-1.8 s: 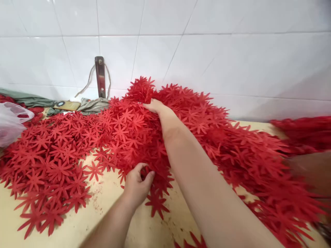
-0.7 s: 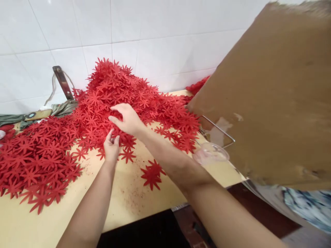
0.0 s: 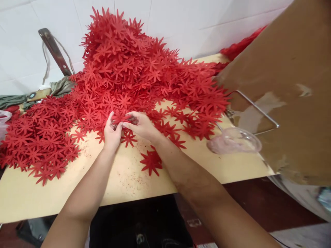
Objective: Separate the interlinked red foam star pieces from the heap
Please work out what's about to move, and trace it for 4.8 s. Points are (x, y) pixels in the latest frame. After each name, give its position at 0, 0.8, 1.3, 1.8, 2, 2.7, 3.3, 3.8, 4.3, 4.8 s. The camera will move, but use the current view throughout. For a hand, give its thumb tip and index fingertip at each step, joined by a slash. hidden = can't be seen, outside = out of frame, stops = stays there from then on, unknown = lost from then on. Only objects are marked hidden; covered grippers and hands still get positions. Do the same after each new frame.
red foam star piece: (120, 118) (124, 120) (127, 121) (127, 118) (122, 124) (113, 116) (121, 120) (121, 118) (126, 120) (117, 126)
left hand: (125, 121)/(115, 112) (129, 122)/(126, 120) (126, 121)/(124, 123) (121, 120)/(121, 117) (128, 122)/(124, 123) (113, 116)/(109, 120) (117, 118)/(112, 125) (109, 116)/(105, 124) (124, 123)/(120, 121) (125, 122)/(119, 122)
right hand: (120, 125)/(123, 119) (127, 118)/(126, 118) (129, 115)/(132, 118) (130, 112)/(138, 124) (123, 120)/(130, 129) (124, 122)/(129, 124) (126, 123)/(129, 124) (135, 111)/(143, 113) (129, 115)/(138, 115) (146, 106)/(152, 106)

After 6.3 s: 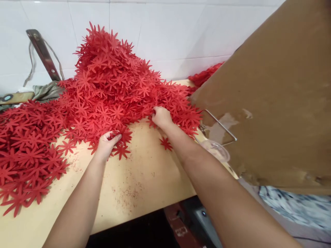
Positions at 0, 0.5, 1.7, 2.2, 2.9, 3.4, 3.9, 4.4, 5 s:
heap of red foam stars: (116, 86) (118, 85) (128, 84) stops
red foam star piece: (115, 136) (115, 133) (115, 126) (112, 127) (115, 132) (122, 126) (125, 129) (118, 128) (119, 129)
left hand: (124, 135)/(120, 134) (123, 134)/(119, 132) (116, 133)/(112, 131) (116, 130)/(109, 132) (121, 131)/(118, 129) (118, 130)/(116, 127) (125, 134)/(122, 129) (117, 128)/(113, 132) (123, 132)/(117, 134)
right hand: (154, 114)/(151, 112) (158, 107)/(165, 90) (123, 127)/(123, 123) (133, 120)/(136, 120) (125, 127)/(125, 120) (127, 125)/(127, 123) (128, 122)/(134, 132) (118, 137)/(121, 134) (128, 125)/(129, 123)

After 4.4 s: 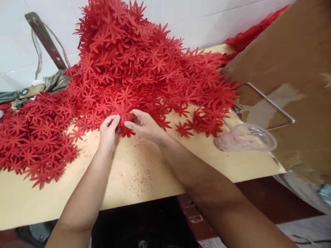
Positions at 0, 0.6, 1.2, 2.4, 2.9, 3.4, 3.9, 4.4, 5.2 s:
red foam star piece: (123, 114) (124, 115) (127, 117) (130, 118) (130, 119) (124, 124) (131, 118) (122, 124) hidden
left hand: (121, 114)/(118, 119) (128, 117)/(123, 121) unknown
right hand: (122, 123)/(126, 121) (133, 110)/(135, 108) (127, 113)/(137, 122) (133, 108)/(140, 120) (136, 107)/(135, 117) (151, 92)/(149, 104) (130, 112)/(136, 122) (157, 91)/(153, 102) (144, 101)/(150, 90)

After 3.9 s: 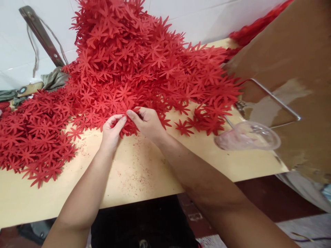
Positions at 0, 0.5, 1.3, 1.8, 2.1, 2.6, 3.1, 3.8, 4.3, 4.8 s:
red foam star piece: (129, 116) (120, 123) hidden hidden hidden hidden hidden hidden hidden hidden
left hand: (128, 116)/(124, 117) (125, 115)/(119, 120) (125, 114)/(123, 111) (120, 111)/(122, 113) (129, 117)/(125, 114) (117, 113)/(114, 116) (125, 116)/(121, 117) (130, 117)/(125, 118) (128, 116)/(123, 118) (127, 116)/(126, 118)
right hand: (127, 109)/(134, 121) (156, 88)/(152, 99) (143, 98)/(149, 87) (130, 111)/(133, 114) (127, 108)/(140, 120) (131, 111)/(138, 114) (153, 89)/(160, 100) (133, 104)/(137, 113) (135, 104)/(136, 103) (130, 106)/(138, 117)

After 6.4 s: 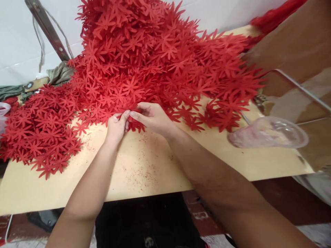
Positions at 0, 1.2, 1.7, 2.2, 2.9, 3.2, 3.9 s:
left hand: (133, 107)/(127, 122) (135, 109)/(130, 117) (133, 108)/(131, 120) (124, 108)/(110, 98) (136, 113)/(132, 107) (122, 106)/(121, 109) (139, 115)/(137, 108)
right hand: (128, 115)/(128, 116) (142, 96)/(143, 96) (129, 115)/(132, 114) (153, 88)/(155, 90) (130, 107)/(141, 111) (130, 117)/(133, 111) (134, 106)/(141, 112)

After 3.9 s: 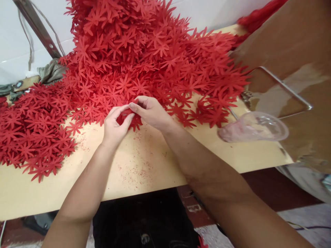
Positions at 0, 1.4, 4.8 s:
left hand: (133, 114)/(131, 106) (102, 102)/(100, 105) unknown
right hand: (127, 105)/(135, 111) (126, 107)/(134, 107) (82, 131)/(80, 126)

